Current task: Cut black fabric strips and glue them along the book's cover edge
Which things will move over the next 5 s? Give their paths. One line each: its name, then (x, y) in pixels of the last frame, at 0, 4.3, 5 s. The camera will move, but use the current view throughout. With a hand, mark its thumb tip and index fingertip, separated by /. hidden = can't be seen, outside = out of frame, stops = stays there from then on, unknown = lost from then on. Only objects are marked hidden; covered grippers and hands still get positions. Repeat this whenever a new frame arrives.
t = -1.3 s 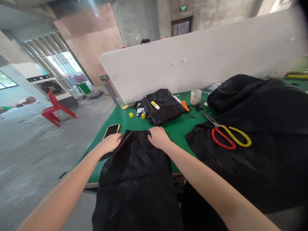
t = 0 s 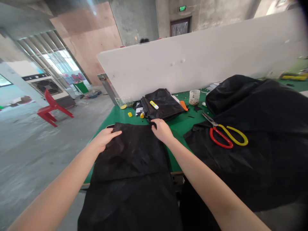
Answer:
black fabric sheet: (132, 176) (238, 164) (233, 169)
left hand: (124, 132)/(123, 132) (161, 126)/(164, 126) (162, 127)/(164, 127)

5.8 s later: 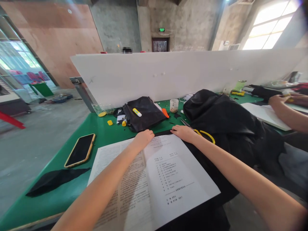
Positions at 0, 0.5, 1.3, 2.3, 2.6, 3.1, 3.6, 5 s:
black fabric sheet: (205, 164) (206, 161) (205, 162) (205, 162) (203, 160) (204, 167) (202, 172) (201, 174)
left hand: (151, 137)/(156, 139) (170, 137)/(167, 137) (174, 142)/(170, 133) (173, 142)/(172, 133) (173, 143)/(172, 134) (174, 143)/(172, 134) (173, 143)/(172, 133) (169, 140)/(174, 136)
right hand: (176, 134)/(172, 132) (179, 134)/(174, 132) (171, 131)/(174, 127) (173, 129)/(177, 129) (179, 127)/(183, 133) (186, 143)/(182, 140) (175, 131)/(173, 126) (168, 138)/(167, 130)

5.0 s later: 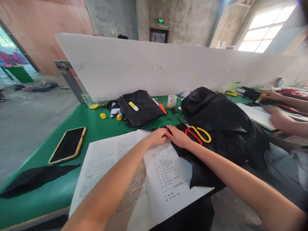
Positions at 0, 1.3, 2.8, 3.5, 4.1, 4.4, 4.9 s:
yellow and white glue stick: (133, 106) (133, 106) (130, 97) (172, 117) (170, 119) (164, 122) (159, 123)
right hand: (166, 134)/(166, 126) (165, 139)/(168, 123) (130, 100)/(130, 100) (171, 115)/(172, 118) (169, 117)/(169, 120) (165, 119)/(164, 123) (166, 116)/(167, 124)

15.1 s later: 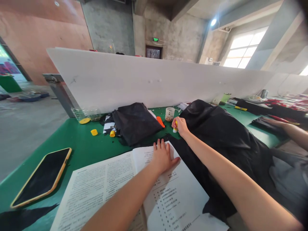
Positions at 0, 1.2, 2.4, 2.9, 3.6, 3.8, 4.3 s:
yellow and white glue stick: (176, 126) (170, 129) (169, 119) (169, 130) (166, 121) (168, 119) (170, 118)
right hand: (173, 119)/(176, 124) (169, 123)/(171, 128) (166, 120)/(166, 121) (167, 134)/(168, 133) (168, 123)/(165, 119) (167, 122)/(167, 119) (168, 115)/(170, 111)

